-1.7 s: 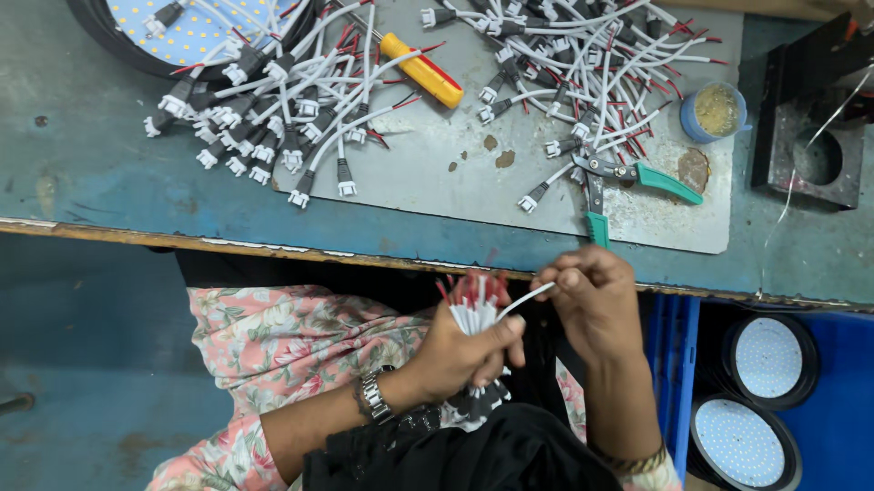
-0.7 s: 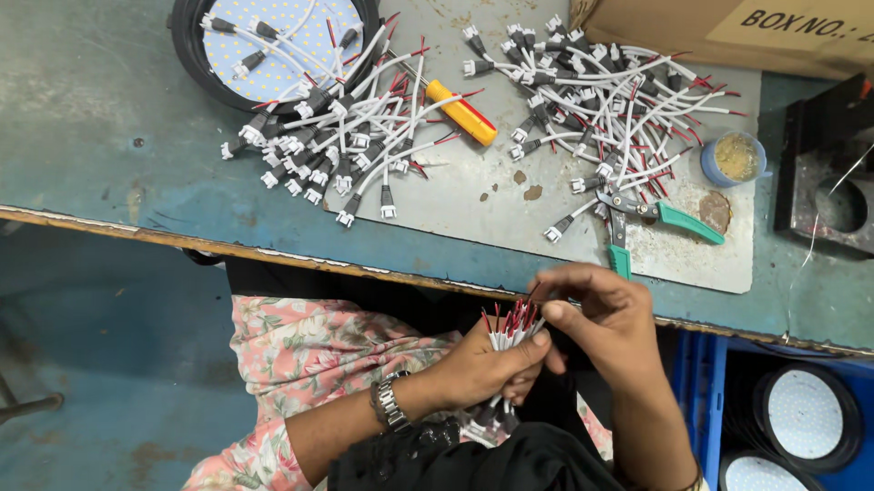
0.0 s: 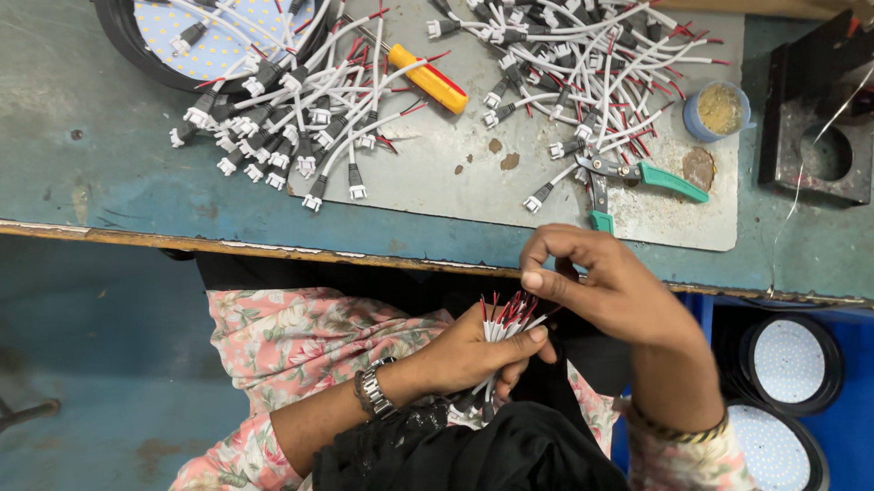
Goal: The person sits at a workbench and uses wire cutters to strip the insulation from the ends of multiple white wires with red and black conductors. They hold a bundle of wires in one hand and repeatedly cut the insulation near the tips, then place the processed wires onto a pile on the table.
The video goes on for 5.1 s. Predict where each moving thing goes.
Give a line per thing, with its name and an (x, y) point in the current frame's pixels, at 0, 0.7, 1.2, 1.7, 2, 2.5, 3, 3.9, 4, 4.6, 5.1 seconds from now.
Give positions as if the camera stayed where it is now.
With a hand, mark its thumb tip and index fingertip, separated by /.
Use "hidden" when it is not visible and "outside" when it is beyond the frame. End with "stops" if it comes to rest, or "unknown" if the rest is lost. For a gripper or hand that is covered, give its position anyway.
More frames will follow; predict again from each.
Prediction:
bundle of white wires with red and black tips: (500, 341) (470, 315) (483, 316) (455, 288) (392, 241) (449, 276) (455, 288) (443, 296) (440, 290) (453, 286) (453, 286)
green-handled wire cutters: (619, 184) (619, 184) (619, 184) (619, 184) (619, 184) (619, 184) (619, 184) (619, 184) (619, 184) (689, 268) (535, 325)
left hand: (540, 334)/(541, 359) (512, 298)/(517, 296) (506, 284)/(509, 305) (437, 211)/(458, 248) (372, 171)/(401, 209) (468, 218)/(486, 256) (484, 252)/(499, 290) (490, 291)/(489, 291) (486, 286)/(485, 289) (496, 287)/(488, 291) (502, 289)/(506, 298)
right hand: (525, 282)/(539, 284) (543, 253)/(542, 267) (536, 263)/(537, 258) (604, 375)/(606, 361) (711, 350)/(736, 335) (527, 260)/(529, 262) (509, 236)/(507, 234) (561, 241)/(599, 205) (569, 231)/(636, 162) (646, 295)/(677, 233) (538, 384)/(509, 310)

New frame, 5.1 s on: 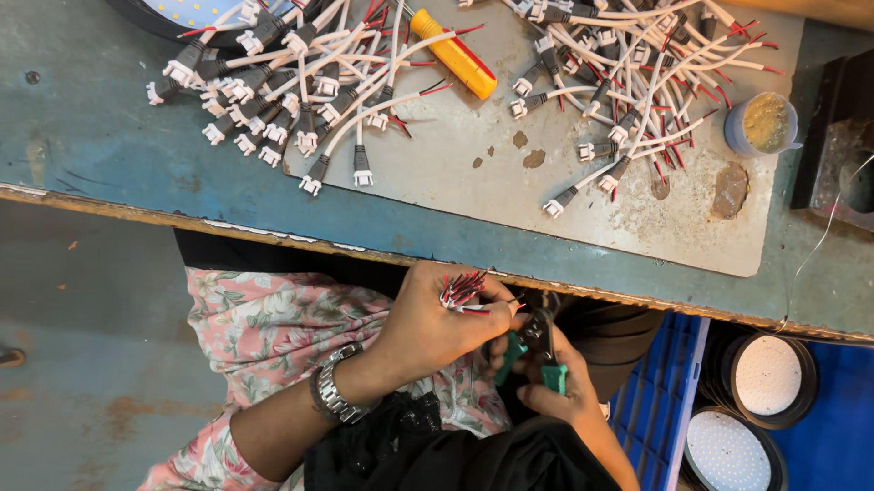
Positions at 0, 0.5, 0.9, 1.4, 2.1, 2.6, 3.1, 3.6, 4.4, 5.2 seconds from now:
bundle of white wires with red and black tips: (456, 300) (459, 294) (458, 293) (470, 329) (472, 315) (473, 308) (472, 306) (474, 308) (459, 329) (455, 322)
green-handled wire cutters: (534, 338) (524, 339) (521, 342) (531, 372) (526, 369) (526, 367) (524, 367) (527, 371) (617, 361) (533, 374)
left hand: (510, 310)/(512, 319) (509, 301)/(505, 316) (508, 303)/(502, 313) (522, 331)/(517, 338) (518, 336)/(510, 350) (520, 326)/(513, 338) (519, 326)/(513, 338) (522, 331)/(520, 340) (511, 345)/(503, 355) (496, 326)/(489, 326)
right hand: (532, 403)/(509, 320) (522, 407)/(489, 322) (513, 390)/(493, 335) (543, 404)/(551, 362) (503, 402)/(496, 355) (518, 417)/(498, 351) (517, 417)/(499, 345) (511, 411)/(502, 364) (590, 399)/(605, 350) (527, 380)/(509, 371)

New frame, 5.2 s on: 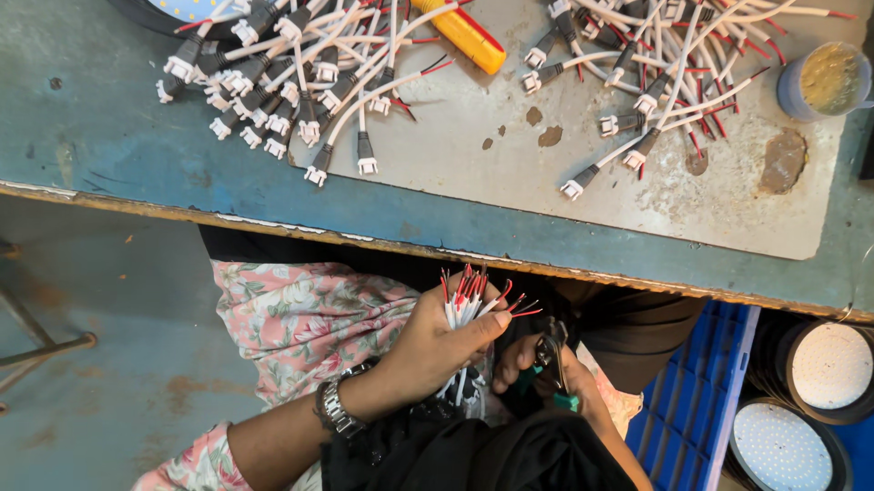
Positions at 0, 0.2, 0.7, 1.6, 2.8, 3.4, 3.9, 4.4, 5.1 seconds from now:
bundle of white wires with red and black tips: (463, 314) (461, 314) (471, 311) (473, 314) (477, 332) (485, 329) (485, 337) (481, 330) (465, 314)
green-handled wire cutters: (550, 366) (549, 367) (537, 358) (536, 362) (535, 365) (543, 374) (540, 377) (649, 364) (540, 365)
left hand: (505, 317)/(499, 317) (504, 320)/(502, 318) (514, 312)/(513, 314) (518, 313)/(518, 322) (521, 332)/(521, 334) (517, 333)/(513, 330) (519, 348)/(516, 342) (517, 335)/(508, 327) (505, 313)/(498, 314)
right hand: (543, 372)/(525, 362) (547, 363)/(524, 366) (526, 362)/(515, 356) (539, 376)/(512, 358) (522, 415)/(511, 327) (535, 416)/(520, 366) (531, 404)/(522, 373) (615, 415)/(626, 361) (515, 368)/(508, 350)

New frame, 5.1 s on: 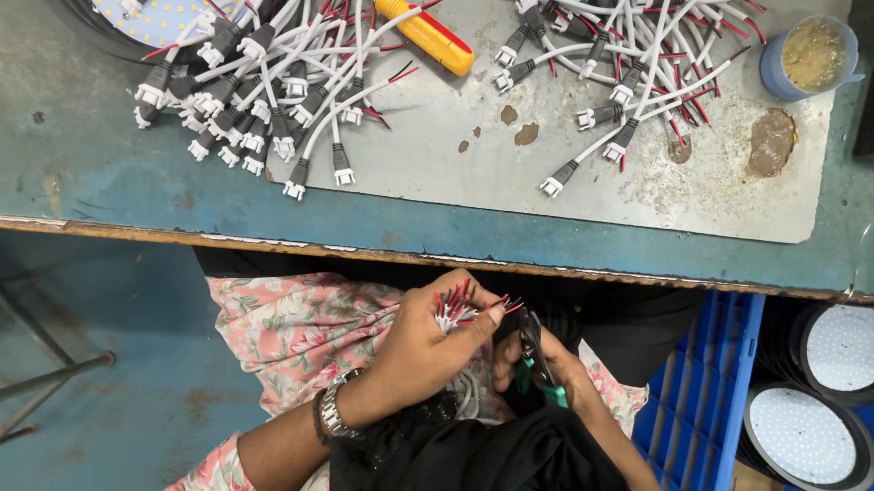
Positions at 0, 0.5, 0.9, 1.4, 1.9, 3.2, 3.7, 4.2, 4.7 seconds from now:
bundle of white wires with red and black tips: (455, 316) (459, 324) (458, 342) (455, 328) (451, 320) (462, 327) (466, 327) (461, 336) (461, 338)
green-handled wire cutters: (538, 363) (526, 360) (525, 359) (522, 362) (521, 361) (524, 354) (522, 352) (526, 355) (524, 359)
left hand: (494, 314)/(488, 315) (491, 320)/(497, 311) (490, 330)/(496, 322) (497, 329)/(488, 334) (495, 324)/(481, 334) (493, 321)/(499, 315) (483, 327)/(499, 302) (506, 338)/(498, 329) (498, 334)/(499, 328)
right hand: (512, 367)/(507, 349) (525, 404)/(496, 354) (525, 412)/(495, 355) (522, 416)/(492, 351) (514, 415)/(492, 356) (532, 416)/(495, 350) (530, 414)/(492, 347) (532, 419)/(493, 332) (531, 419)/(492, 343)

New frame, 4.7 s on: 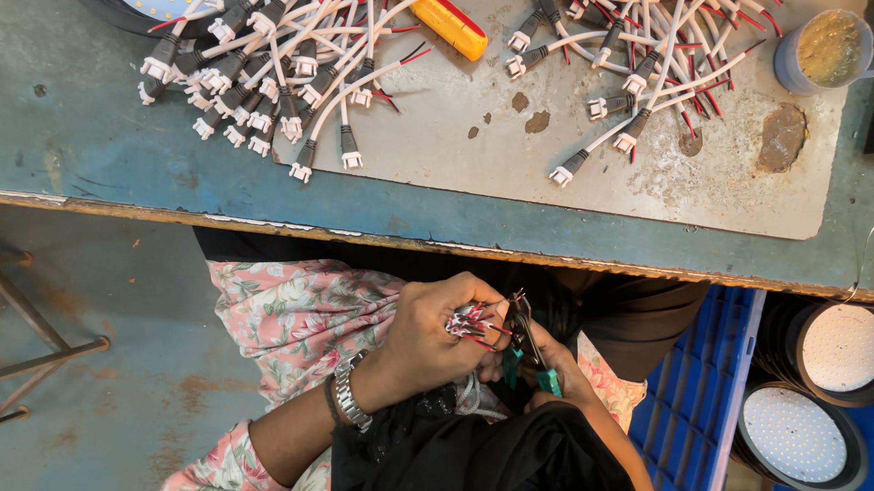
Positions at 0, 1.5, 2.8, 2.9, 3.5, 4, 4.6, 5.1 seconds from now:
bundle of white wires with red and black tips: (466, 325) (447, 342) (455, 310) (456, 310) (454, 303) (461, 299) stops
green-handled wire cutters: (526, 349) (741, 386) (560, 337) (558, 339) (549, 348) (544, 344) (531, 346) (529, 343)
left hand: (503, 321)/(504, 316) (482, 332)/(485, 318) (501, 310)/(489, 296) (502, 309)/(490, 299) (484, 300)/(488, 295) (488, 296)/(478, 294) (508, 307)/(504, 312) (509, 304)/(507, 312)
right hand: (532, 409)/(495, 333) (710, 395)/(738, 365) (531, 390)/(538, 332) (527, 377)/(531, 329) (548, 334)/(524, 337) (525, 363)/(514, 332) (517, 374)/(506, 343) (510, 370)/(503, 344)

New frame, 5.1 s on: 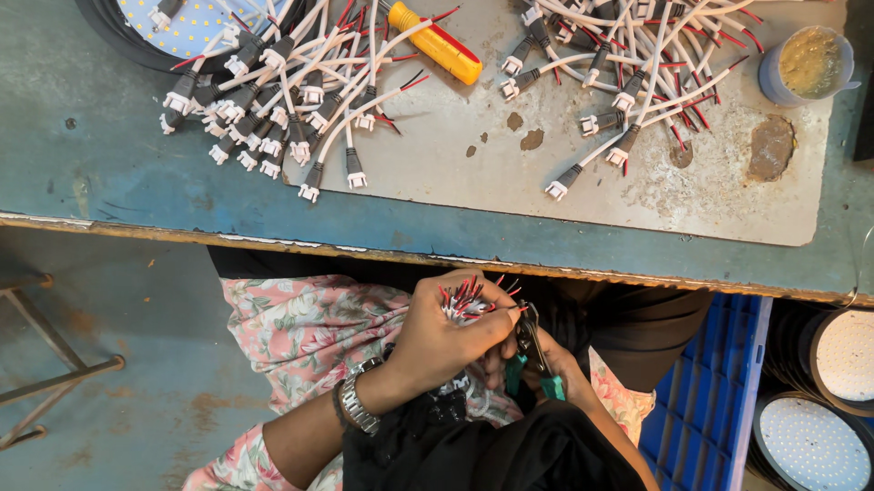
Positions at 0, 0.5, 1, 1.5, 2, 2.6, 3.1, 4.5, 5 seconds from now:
bundle of white wires with red and black tips: (466, 307) (463, 305) (470, 314) (434, 317) (341, 237) outside (201, 120) (491, 314) (484, 310)
green-handled wire cutters: (533, 353) (537, 358) (539, 362) (633, 345) (611, 326) (616, 341) (605, 333) (571, 357) (561, 355)
left hand: (510, 313)/(509, 322) (508, 316)/(506, 320) (511, 328)/(511, 332) (479, 315)/(470, 316) (384, 220)/(393, 233) outside outside (538, 310)/(539, 313) (538, 305)/(543, 314)
right hand: (514, 380)/(508, 355) (529, 399)/(518, 351) (521, 400)/(523, 364) (619, 376)/(630, 334) (608, 322)/(597, 305) (607, 327)/(593, 308) (605, 321)/(586, 311) (541, 398)/(545, 339) (529, 402)/(533, 346)

